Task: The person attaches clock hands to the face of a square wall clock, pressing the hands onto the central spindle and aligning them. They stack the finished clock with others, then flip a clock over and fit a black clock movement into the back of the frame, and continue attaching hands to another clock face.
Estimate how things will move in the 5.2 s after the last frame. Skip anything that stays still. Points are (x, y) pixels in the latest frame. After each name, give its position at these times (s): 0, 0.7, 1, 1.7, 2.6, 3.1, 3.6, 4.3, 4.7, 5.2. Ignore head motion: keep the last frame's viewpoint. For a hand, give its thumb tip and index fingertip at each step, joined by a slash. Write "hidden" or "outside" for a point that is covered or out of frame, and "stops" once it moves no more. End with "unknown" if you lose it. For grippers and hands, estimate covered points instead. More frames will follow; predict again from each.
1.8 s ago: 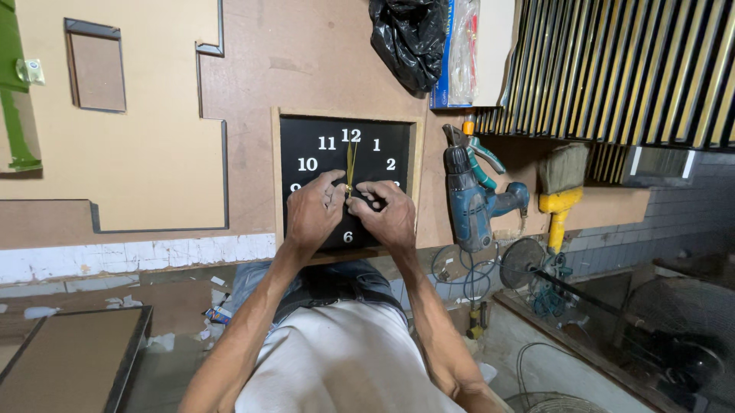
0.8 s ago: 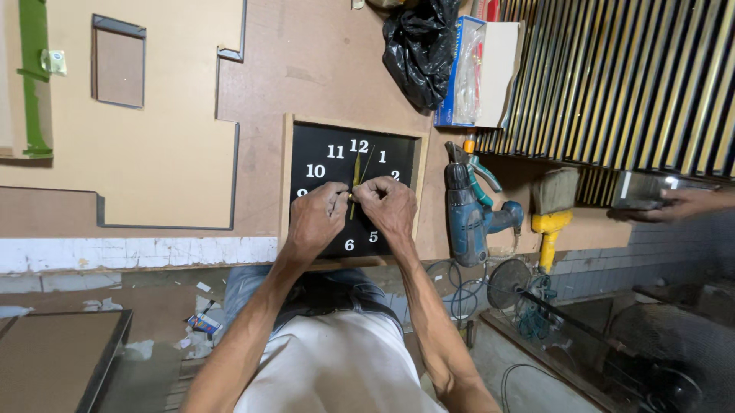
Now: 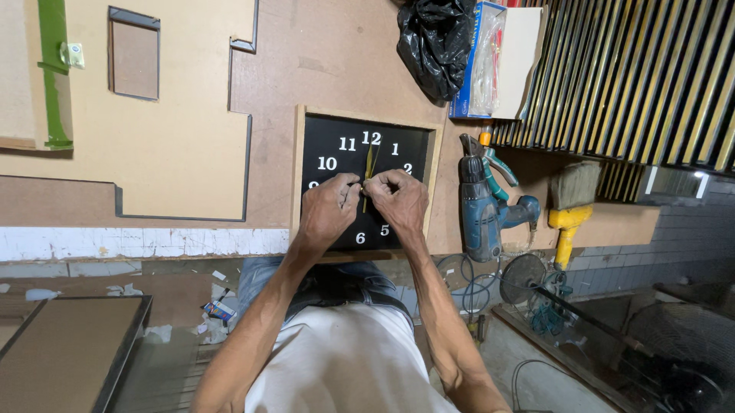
thin gold second hand: (367, 181) (367, 181) (367, 179) (367, 180) (366, 180) (366, 181) (372, 175) (362, 207) (379, 194) (369, 176)
left hand: (359, 185)/(355, 176) (356, 187)/(362, 168) (355, 187)/(362, 169) (357, 188)/(359, 169) (358, 189)/(358, 168) (355, 187)/(355, 168) (336, 217)/(336, 204) (331, 214)/(332, 199) (332, 213)/(333, 199) (337, 215)/(336, 197)
right hand: (370, 181)/(375, 185) (378, 181)/(377, 173) (370, 179)/(373, 179) (370, 179)/(375, 181) (370, 184)/(373, 184) (362, 208)/(374, 197) (358, 220)/(364, 208) (360, 231)/(368, 208) (384, 221)/(384, 193) (382, 190)/(379, 143)

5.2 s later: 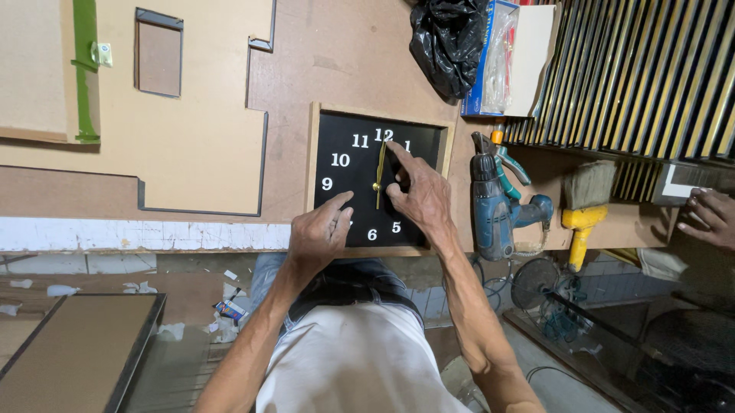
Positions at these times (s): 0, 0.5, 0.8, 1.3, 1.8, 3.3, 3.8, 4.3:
left hand: (350, 211)/(349, 193) (351, 212)/(351, 193) (351, 212)/(351, 193) (348, 211)/(348, 197) (316, 197)/(309, 187) unknown
right hand: (395, 188)/(392, 140) (398, 188)/(390, 142) (398, 190)/(394, 141) (432, 207)/(442, 178) (427, 209)/(432, 187) unknown

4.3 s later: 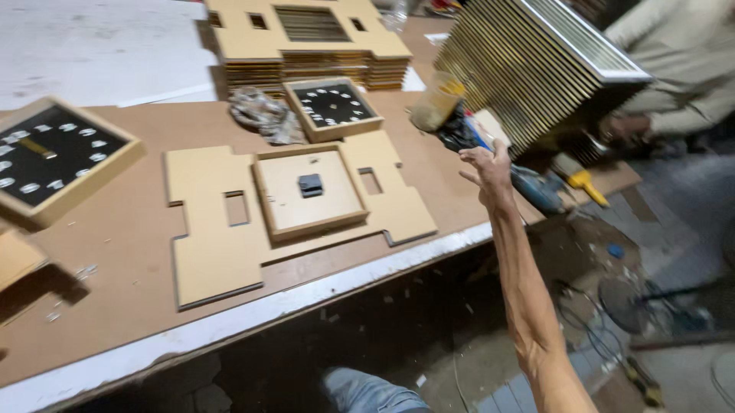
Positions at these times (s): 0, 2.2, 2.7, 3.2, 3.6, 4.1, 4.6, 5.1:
square wooden clock without hands: (333, 107) (333, 107) (333, 107) (323, 103) (346, 100) (437, 172) (441, 200) (397, 204)
right hand: (469, 146)/(492, 136) (729, 93)/outside (681, 56)/outside (630, 69)/(665, 23) (575, 95)/(583, 62) (486, 156)/(477, 145) (498, 188)/(485, 174) (570, 183)/(584, 172)

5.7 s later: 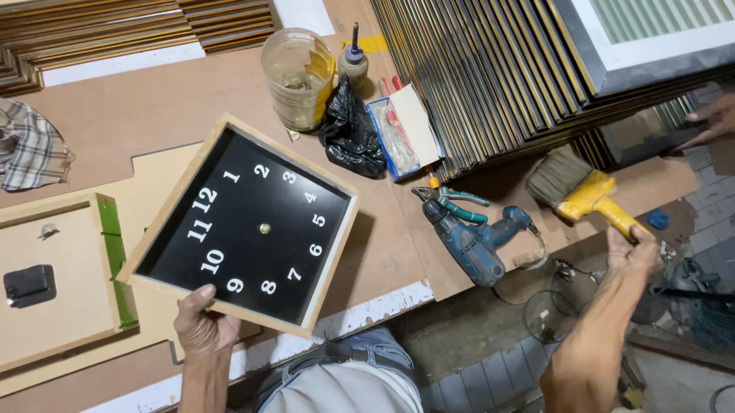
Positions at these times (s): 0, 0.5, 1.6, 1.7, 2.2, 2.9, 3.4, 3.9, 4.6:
square wooden clock without hands: (260, 227) (256, 258) (395, 334) (395, 332) (352, 364) (356, 317) (355, 334) (348, 354) (347, 357)
wide yellow-handled paintbrush: (586, 196) (496, 323) (565, 343) (595, 302) (535, 221) stops
left hand: (213, 286)/(214, 255) (236, 286)/(220, 276) (354, 342)/(340, 307) (350, 331)/(338, 312) (308, 354)/(300, 319) (327, 352)/(316, 327) (329, 369)/(317, 346) (295, 405)/(292, 347) (285, 398)/(282, 340)
right hand: (645, 216)/(645, 214) (519, 333)/(547, 270) (582, 343)/(566, 294) (618, 300)/(606, 262) (521, 247)/(520, 230) (437, 307)/(422, 290) (433, 330)/(423, 311) (438, 324)/(437, 307) (426, 318)/(437, 310)

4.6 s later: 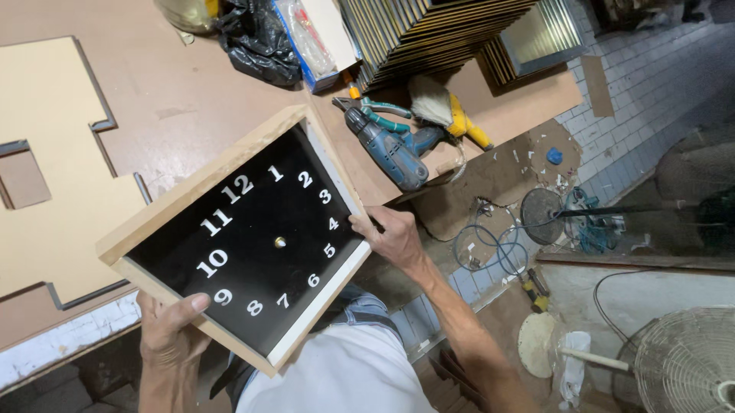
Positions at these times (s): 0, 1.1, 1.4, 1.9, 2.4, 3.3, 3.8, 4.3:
square wooden clock without hands: (268, 240) (282, 190) (336, 182) (364, 197) (361, 168) (329, 93) (344, 106) (330, 74)
wide yellow-handled paintbrush: (454, 116) (530, 134) (459, 184) (482, 171) (437, 187) (375, 220) (435, 213) (512, 265)
left hand: (205, 299)/(195, 247) (215, 213)/(189, 170) (272, 191)/(265, 146) (310, 193)/(310, 145) (298, 174)/(292, 109) (265, 140)/(223, 22) (284, 148)/(253, 56) (325, 210)/(341, 197)
right hand: (354, 219)/(364, 211) (568, 138)/(571, 117) (473, 182)/(484, 140) (460, 196)/(463, 173) (424, 225)/(419, 209) (396, 231)/(388, 173) (452, 241)/(447, 197) (506, 224)/(470, 212)

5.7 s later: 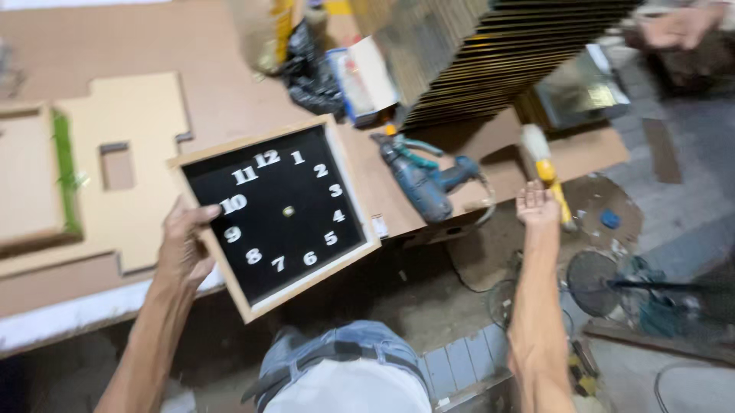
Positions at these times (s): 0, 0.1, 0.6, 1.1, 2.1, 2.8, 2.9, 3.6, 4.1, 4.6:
square wooden clock without hands: (284, 212) (283, 224) (339, 256) (323, 265) (323, 269) (327, 253) (331, 255) (357, 253) (328, 253) (274, 272)
wide yellow-handled paintbrush: (544, 170) (521, 167) stops
left hand: (215, 212)/(210, 188) (218, 224)/(215, 198) (264, 298)/(263, 259) (261, 321)/(265, 295) (275, 315)/(274, 295) (262, 202)/(269, 196) (259, 208)/(271, 208) (278, 207)/(294, 210) (281, 219)/(296, 204) (311, 233)/(335, 204)
right hand: (555, 176)/(538, 164) (520, 172)/(515, 170) (398, 238)/(398, 202) (401, 236)/(390, 211) (329, 288)/(325, 253) (379, 192)/(361, 191) (378, 201)/(361, 199) (417, 351)/(414, 339) (359, 241)/(339, 240) (296, 294)/(304, 229)

